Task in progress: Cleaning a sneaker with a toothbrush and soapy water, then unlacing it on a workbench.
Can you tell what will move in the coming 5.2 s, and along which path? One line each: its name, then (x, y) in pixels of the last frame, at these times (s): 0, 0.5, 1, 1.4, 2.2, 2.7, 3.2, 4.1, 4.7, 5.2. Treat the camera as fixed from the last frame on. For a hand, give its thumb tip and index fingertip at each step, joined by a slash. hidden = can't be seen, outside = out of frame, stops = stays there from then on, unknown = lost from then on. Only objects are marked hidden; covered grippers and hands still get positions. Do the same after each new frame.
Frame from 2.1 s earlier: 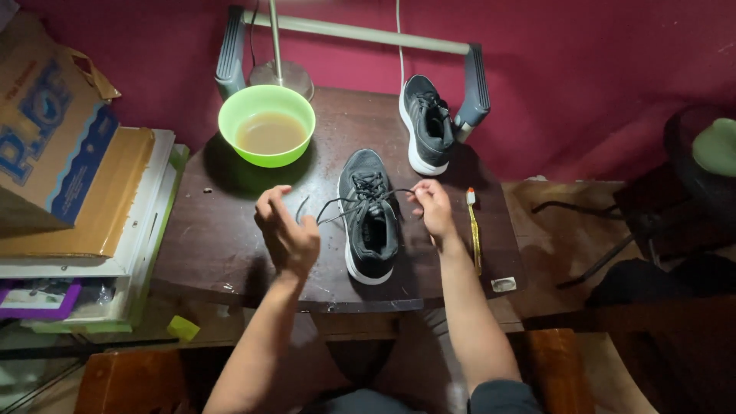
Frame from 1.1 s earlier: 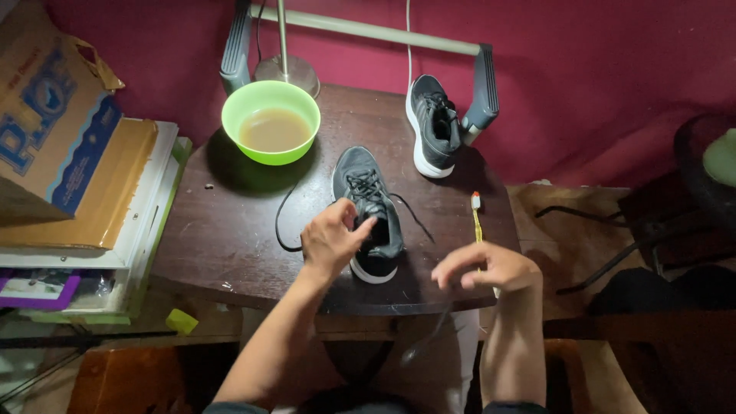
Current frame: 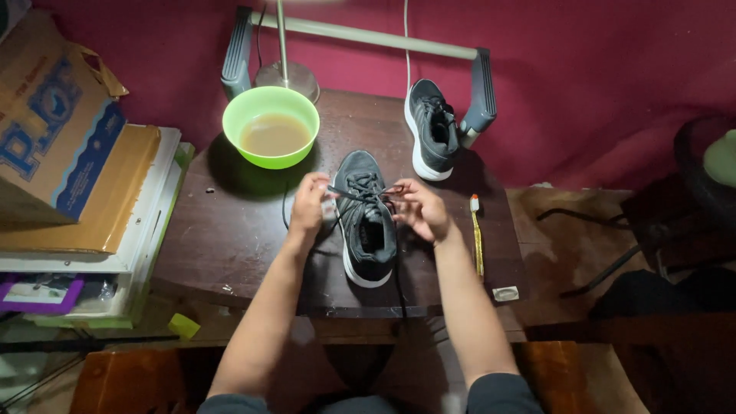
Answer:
left hand: (324, 185)/(328, 178) (360, 190)/(360, 192) (312, 191)/(313, 177) (340, 204)/(355, 202) (350, 188)/(353, 190) (368, 198)/(368, 188) (331, 183)/(349, 184) (358, 199)/(357, 200) (360, 199)/(361, 197) (339, 183)/(348, 185)
right hand: (404, 196)/(395, 183) (378, 190)/(377, 190) (411, 186)/(407, 163) (375, 197)/(368, 192) (411, 183)/(405, 180) (398, 192)/(384, 177) (415, 184)/(411, 181) (377, 185)/(376, 187) (400, 184)/(387, 166) (394, 186)/(390, 189)

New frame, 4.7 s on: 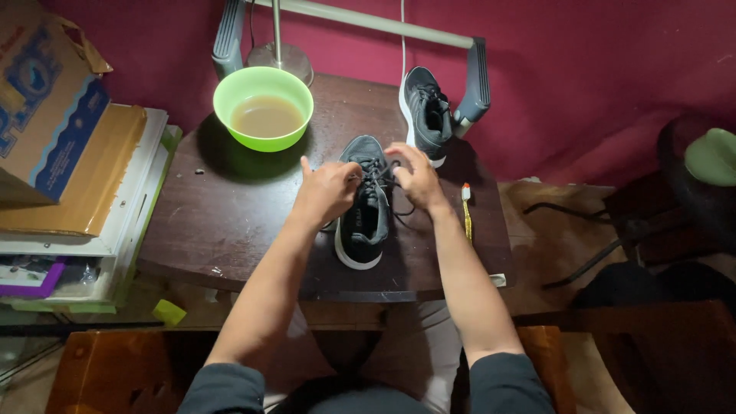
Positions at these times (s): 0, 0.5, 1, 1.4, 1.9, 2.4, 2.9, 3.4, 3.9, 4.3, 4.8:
left hand: (356, 184)/(357, 182) (335, 167)/(344, 170) (372, 218)/(358, 166) (361, 217)/(362, 188) (333, 224)/(327, 228) (369, 178)/(369, 178) (346, 169)/(352, 169) (370, 182)/(373, 180) (343, 160)/(347, 164) (360, 168)/(363, 159) (312, 166)/(317, 163)
right hand: (396, 171)/(384, 152) (390, 173)/(385, 176) (388, 177)/(385, 176) (439, 191)/(441, 200) (397, 201)/(393, 194) (380, 180)/(377, 174) (403, 178)/(398, 176) (380, 177)/(378, 175) (409, 170)/(407, 175) (391, 166)/(387, 159) (404, 169)/(397, 168)

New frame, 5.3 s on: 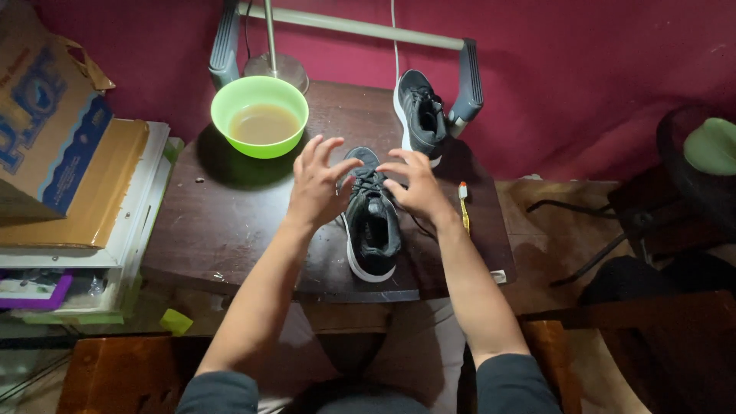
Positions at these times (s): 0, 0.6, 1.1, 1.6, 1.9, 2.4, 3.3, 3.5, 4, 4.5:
black sneaker with white sole: (369, 214) (369, 214) (368, 211) (370, 210) (371, 212) (354, 216) (372, 212) (371, 213) (369, 203) (368, 205)
black shoelace: (367, 185) (362, 185) (366, 182) (367, 183) (374, 179) (369, 187) (378, 184) (376, 182) (370, 175) (375, 166)
left hand: (351, 181)/(359, 166) (313, 180)/(309, 169) (356, 187)/(353, 186) (295, 182)/(291, 184) (362, 188)/(366, 178) (345, 179)/(345, 185) (378, 205)/(368, 185) (364, 197)/(357, 189) (372, 195)/(356, 190) (367, 167)/(369, 167)
right hand: (385, 183)/(379, 169) (406, 180)/(406, 181) (375, 185)/(372, 180) (419, 191)/(414, 191) (382, 179)/(380, 170) (403, 172)/(395, 172) (389, 188)/(391, 177) (390, 186)/(392, 185) (447, 219)/(440, 224) (379, 165)/(370, 158)

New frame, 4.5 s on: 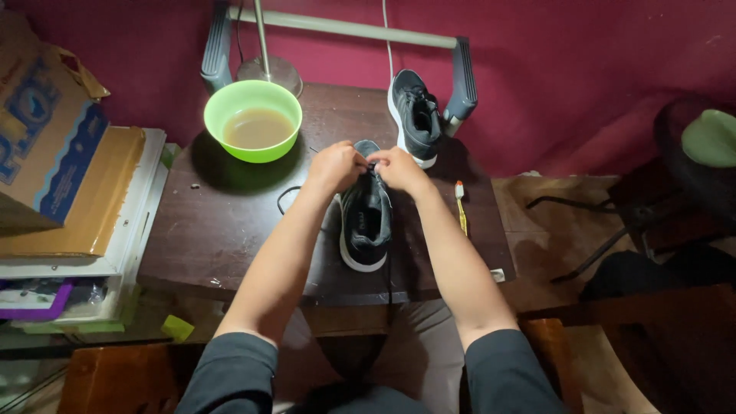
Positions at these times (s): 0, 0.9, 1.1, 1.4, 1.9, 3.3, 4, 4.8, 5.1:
black shoelace: (370, 168) (364, 172) (368, 174) (360, 175) (363, 173) (365, 173) (353, 170) (364, 169) (368, 168)
left hand: (363, 170)/(365, 169) (340, 160)/(350, 144) (360, 175)/(360, 173) (326, 165)/(332, 163) (355, 176)/(357, 177) (358, 168)/(351, 171) (286, 161)/(292, 157) (282, 181)/(283, 183) (242, 179)/(245, 184)
right hand: (375, 167)/(365, 160) (392, 164)/(385, 149) (375, 177)/(371, 170) (394, 168)/(389, 165) (371, 171)/(363, 165) (379, 176)/(372, 154) (404, 157)/(406, 150) (432, 173)/(429, 170) (451, 163)/(446, 164)

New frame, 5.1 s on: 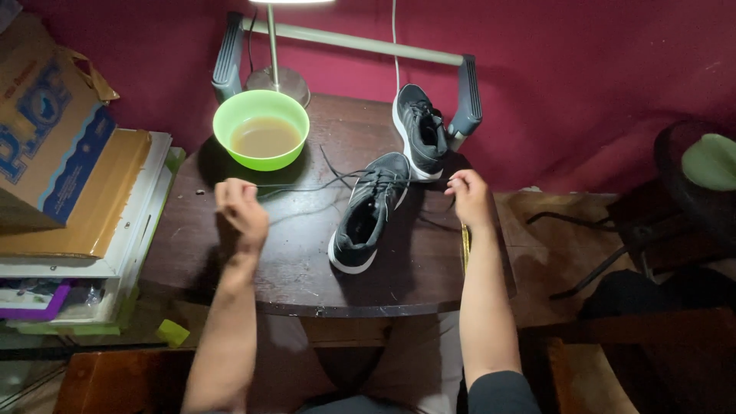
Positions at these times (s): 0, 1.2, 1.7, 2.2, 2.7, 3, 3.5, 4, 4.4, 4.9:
black sneaker with white sole: (369, 213) (344, 229) (350, 229) (347, 226) (344, 226) (341, 215) (342, 220) (336, 221) (336, 215) (335, 209)
black shoelace: (374, 182) (358, 203) (368, 202) (366, 200) (364, 200) (402, 237) (339, 185) (315, 190) (305, 187) (449, 307)
left hand: (249, 188)/(252, 193) (209, 201)/(215, 198) (357, 205)/(359, 202) (333, 175)/(339, 176) (340, 196)/(337, 200) (326, 191)/(327, 195) (240, 234)/(237, 231) (345, 226)/(316, 195) (337, 220)/(322, 210) (331, 224)/(322, 213)
right hand: (455, 179)/(450, 179) (472, 172)/(467, 170) (381, 227)/(372, 203) (384, 231)/(379, 216) (379, 210)/(380, 211) (472, 295)/(469, 303) (449, 258)/(450, 254) (341, 180)/(338, 180) (341, 212)/(341, 212) outside/(571, 397)

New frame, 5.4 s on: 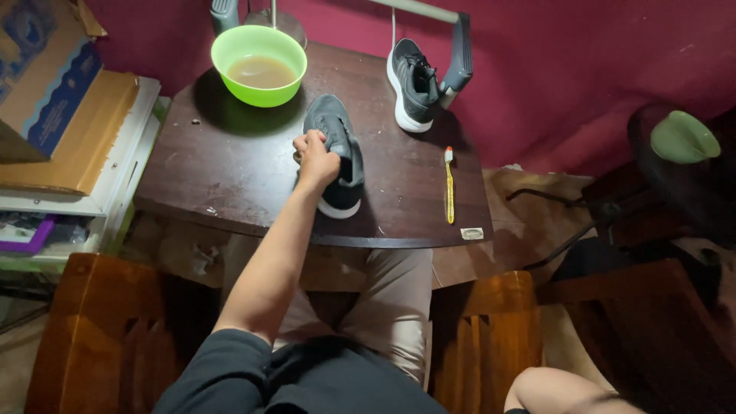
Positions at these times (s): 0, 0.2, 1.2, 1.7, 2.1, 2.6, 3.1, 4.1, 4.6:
black shoelace: hidden hidden (345, 260) (318, 261) (292, 252) (312, 268) (313, 254) (321, 267) (350, 250)
left hand: (330, 159)/(324, 143) (349, 156)/(335, 140) unknown

